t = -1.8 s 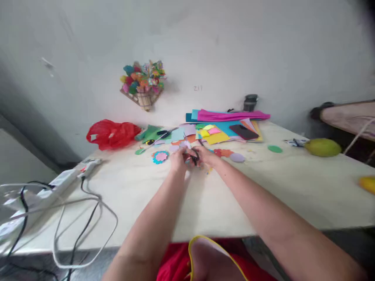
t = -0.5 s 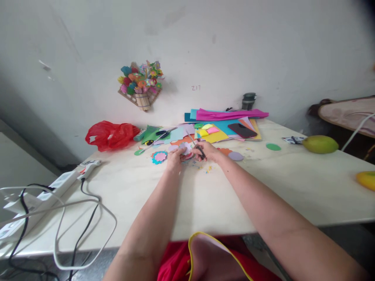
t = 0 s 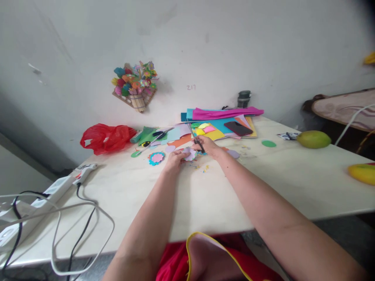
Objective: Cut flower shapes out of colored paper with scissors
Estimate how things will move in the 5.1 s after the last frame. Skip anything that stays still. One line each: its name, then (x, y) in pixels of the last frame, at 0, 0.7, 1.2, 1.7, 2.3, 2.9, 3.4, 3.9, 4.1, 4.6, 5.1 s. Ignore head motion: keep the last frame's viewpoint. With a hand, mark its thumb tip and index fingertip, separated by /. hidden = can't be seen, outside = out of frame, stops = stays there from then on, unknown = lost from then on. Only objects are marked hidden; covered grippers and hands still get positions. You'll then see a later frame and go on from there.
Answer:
black-handled scissors: (196, 140) (195, 141) (195, 140) (194, 148) (193, 151) stops
lavender paper flower cutout: (189, 154) (187, 153) (186, 151) (181, 148) stops
left hand: (190, 154)/(187, 154) (190, 153)/(188, 152) (188, 151)/(185, 150) (183, 148)/(180, 148) (182, 148)/(179, 147) (182, 149)/(180, 147) stops
right hand: (190, 147)/(193, 142) (191, 149)/(192, 143) (188, 146)/(193, 145) (191, 152)/(197, 156) (187, 155)/(195, 159) stops

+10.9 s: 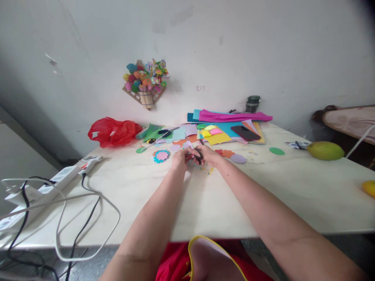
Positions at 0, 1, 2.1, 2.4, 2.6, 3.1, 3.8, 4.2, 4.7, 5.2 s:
black-handled scissors: (194, 151) (200, 146) (199, 145) (201, 142) (200, 143) (200, 144) (196, 151) stops
lavender paper flower cutout: (187, 147) (191, 150) (197, 160) (195, 155) (192, 152) (187, 148) (183, 147) stops
left hand: (190, 147)/(188, 149) (191, 149)/(188, 149) (201, 160)/(195, 159) (197, 154)/(194, 154) (194, 151)/(192, 152) (191, 147)/(187, 149) (188, 145)/(184, 147) stops
right hand: (186, 151)/(193, 155) (190, 150)/(197, 151) (197, 153)/(196, 147) (198, 150)/(198, 144) (196, 150)/(196, 145) (193, 147)/(198, 151) (190, 156)/(197, 161) (190, 154)/(198, 160) stops

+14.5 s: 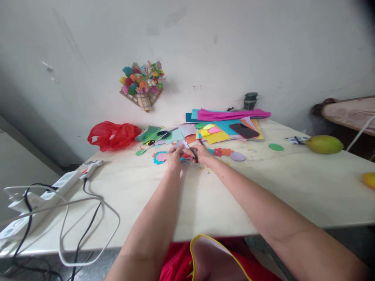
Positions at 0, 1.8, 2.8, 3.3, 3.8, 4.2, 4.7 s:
black-handled scissors: (191, 150) (199, 142) stops
lavender paper flower cutout: (182, 145) hidden (189, 151) (191, 146) (191, 146) (190, 147) (188, 149)
right hand: (181, 152)/(188, 153) (195, 150)/(195, 143) (194, 149)/(194, 143) (195, 144)/(197, 139) (195, 144)/(198, 139) (194, 146)/(196, 140) (193, 146)/(195, 141)

